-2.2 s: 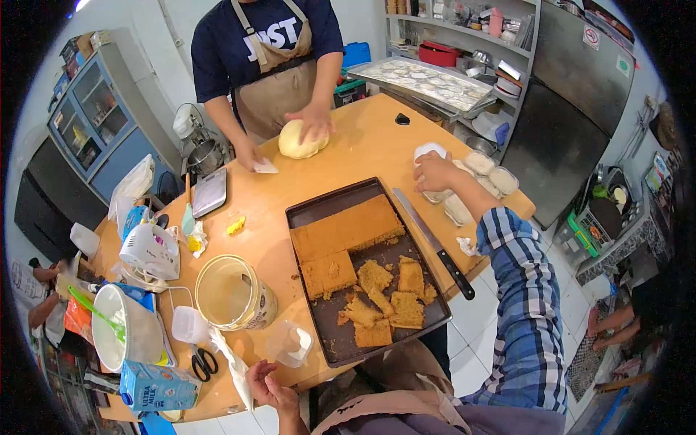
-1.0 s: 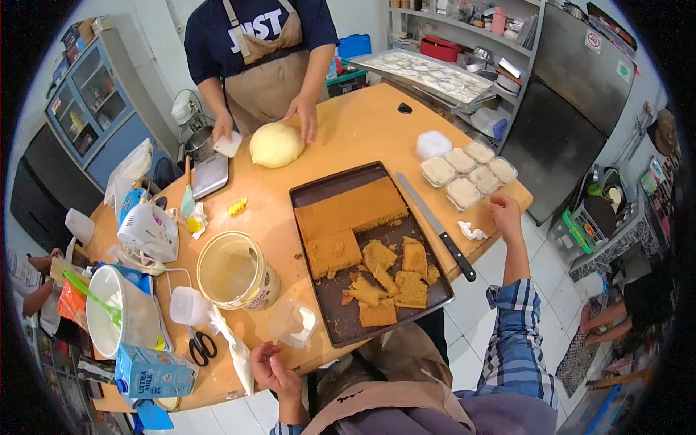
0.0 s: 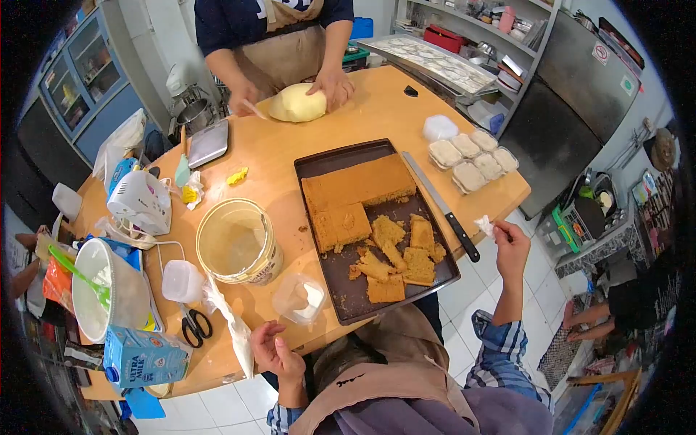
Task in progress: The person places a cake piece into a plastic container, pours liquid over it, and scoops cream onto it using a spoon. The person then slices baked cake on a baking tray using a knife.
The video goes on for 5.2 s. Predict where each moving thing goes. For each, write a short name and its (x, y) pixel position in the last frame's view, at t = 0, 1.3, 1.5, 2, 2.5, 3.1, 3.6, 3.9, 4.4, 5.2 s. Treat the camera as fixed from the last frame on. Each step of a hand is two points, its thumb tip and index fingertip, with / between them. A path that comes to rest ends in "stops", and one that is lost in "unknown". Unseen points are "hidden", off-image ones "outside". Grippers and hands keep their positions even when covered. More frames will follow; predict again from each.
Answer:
crumpled white tissue: (485, 226) (442, 225) stops
left hand: (276, 338)/(268, 324) (279, 336)/(270, 326) (280, 334)/(270, 325) (278, 338)/(263, 330) (237, 369)/(215, 366) (293, 342)/(275, 334) (293, 339)/(273, 330) (293, 338)/(273, 329) stops
right hand: (495, 231)/(495, 225) (474, 236)/(480, 222) (467, 239)/(473, 225) (437, 250)/(443, 228) (415, 268)/(419, 244) (425, 262)/(427, 242) (420, 263)/(422, 243) (413, 267)/(415, 250) (421, 259)/(423, 240) (426, 265)/(429, 247)

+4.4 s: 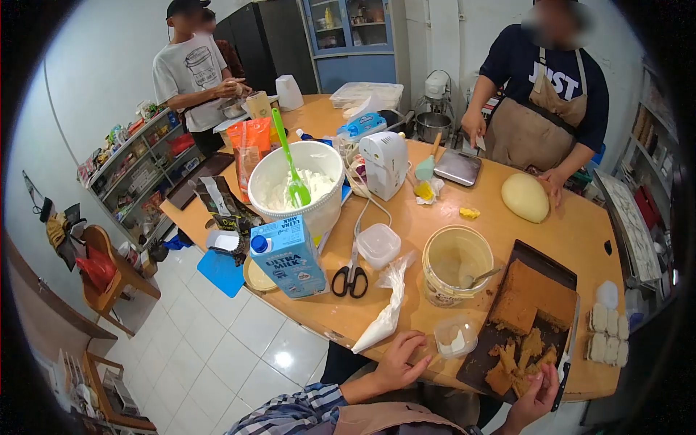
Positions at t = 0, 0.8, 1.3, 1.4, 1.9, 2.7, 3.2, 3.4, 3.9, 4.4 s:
right hand: (542, 376)/(553, 364) (544, 381)/(555, 371) (543, 381)/(554, 371) (543, 382)/(554, 372) (542, 384)/(553, 373) (560, 374)/(574, 360) (551, 374)/(568, 354) (550, 374)/(567, 353) (582, 356)/(598, 334) (578, 359)/(594, 335)

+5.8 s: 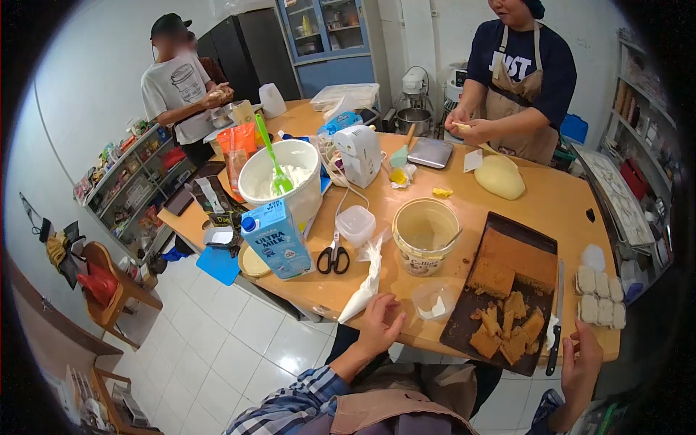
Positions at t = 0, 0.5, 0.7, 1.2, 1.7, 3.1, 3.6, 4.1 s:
right hand: (570, 342)/(578, 324) (563, 359)/(575, 341) (554, 362)/(566, 344) (540, 363)/(552, 346) (522, 364)/(533, 351) (522, 369)/(532, 358) (531, 363)/(541, 352) (536, 350)/(543, 340)

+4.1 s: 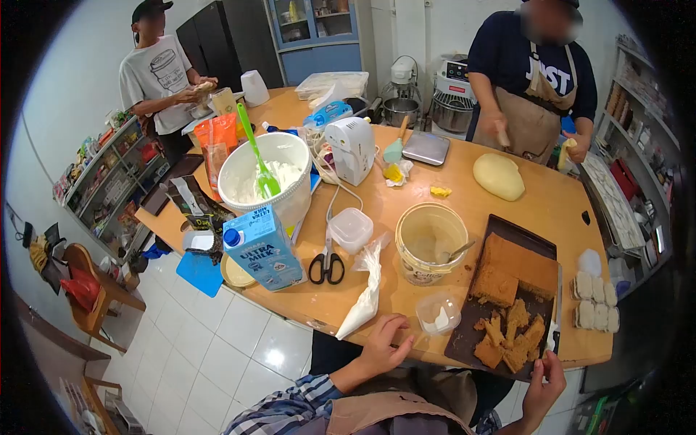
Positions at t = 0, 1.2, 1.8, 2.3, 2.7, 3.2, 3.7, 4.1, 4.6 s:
long serrated knife with black handle: (558, 318) (558, 318) (558, 318) (558, 318) (558, 318) (574, 333) (585, 361) (590, 367) (583, 356)
left hand: (411, 336)/(406, 320) (411, 334)/(408, 321) (416, 337)/(412, 320) (429, 342)/(425, 322) (466, 350)/(471, 330) (507, 331)/(514, 310) (524, 311)/(519, 303) (530, 313)/(520, 302) (526, 318)/(526, 304)
right hand: (542, 362)/(548, 352) (551, 364)/(559, 356) (554, 358)/(567, 347) (553, 354)/(559, 351) (553, 358)/(562, 350) (559, 385)/(571, 374) (553, 411)/(565, 404) (556, 413)/(567, 408) (555, 403)/(566, 397)

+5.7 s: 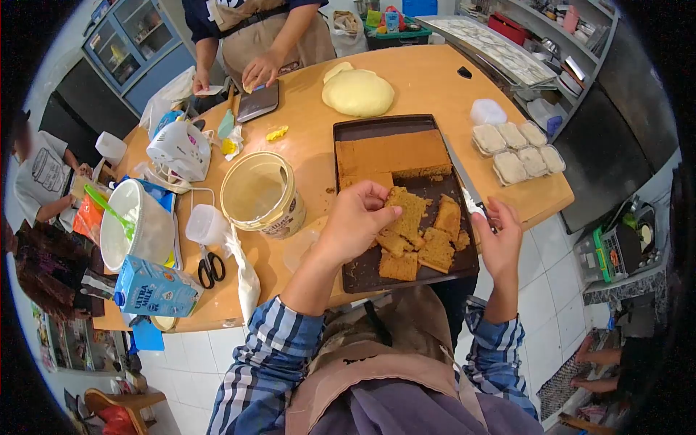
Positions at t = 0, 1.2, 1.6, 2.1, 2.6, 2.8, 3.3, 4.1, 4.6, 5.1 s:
long serrated knife with black handle: (470, 190) (467, 204) (467, 204) (469, 188) (497, 199) (476, 229) (469, 229) (465, 230) (451, 232) (453, 233)
thin slice of brown cake: (405, 213) (369, 260) stops
left hand: (399, 210)/(391, 199) (299, 276)/(292, 255) (289, 268)/(283, 255) (340, 235)/(330, 226) (378, 187)/(373, 178) (377, 184)/(374, 182) (374, 188)/(373, 187) (378, 189)/(377, 187) (374, 199)/(379, 184) (371, 204)/(377, 186)
right hand: (474, 219)/(485, 200) (365, 256)/(355, 241) (429, 198)/(432, 176) (488, 228)/(496, 214) (524, 262)/(528, 239) (519, 267)/(522, 245) (510, 250)/(512, 234) (507, 250)/(508, 236) (492, 253)/(494, 240) (492, 253)/(495, 238)

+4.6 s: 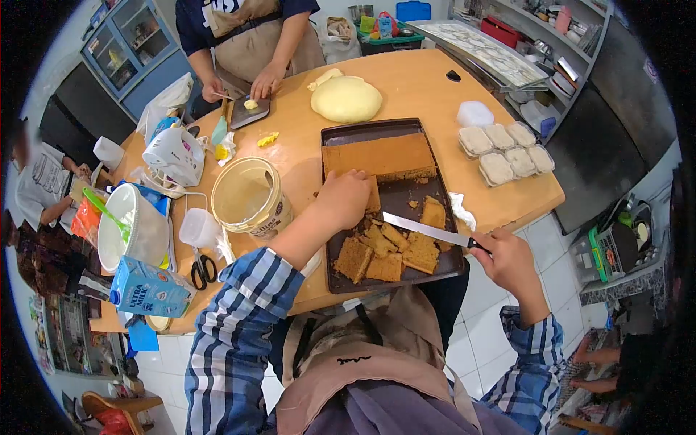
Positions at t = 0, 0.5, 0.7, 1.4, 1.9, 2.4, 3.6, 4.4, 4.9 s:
long serrated knife with black handle: (435, 233) (436, 234) (423, 234) (438, 236) (427, 232) (426, 228) (435, 217) (433, 212) (415, 212)
right hand: (476, 253)/(479, 240) (476, 253)/(478, 237) (463, 252)/(464, 238) (477, 258)/(479, 243) (467, 254)/(470, 241) (465, 249)/(466, 234) (470, 239)/(472, 229) (468, 230)/(470, 219) (453, 231)/(455, 218)

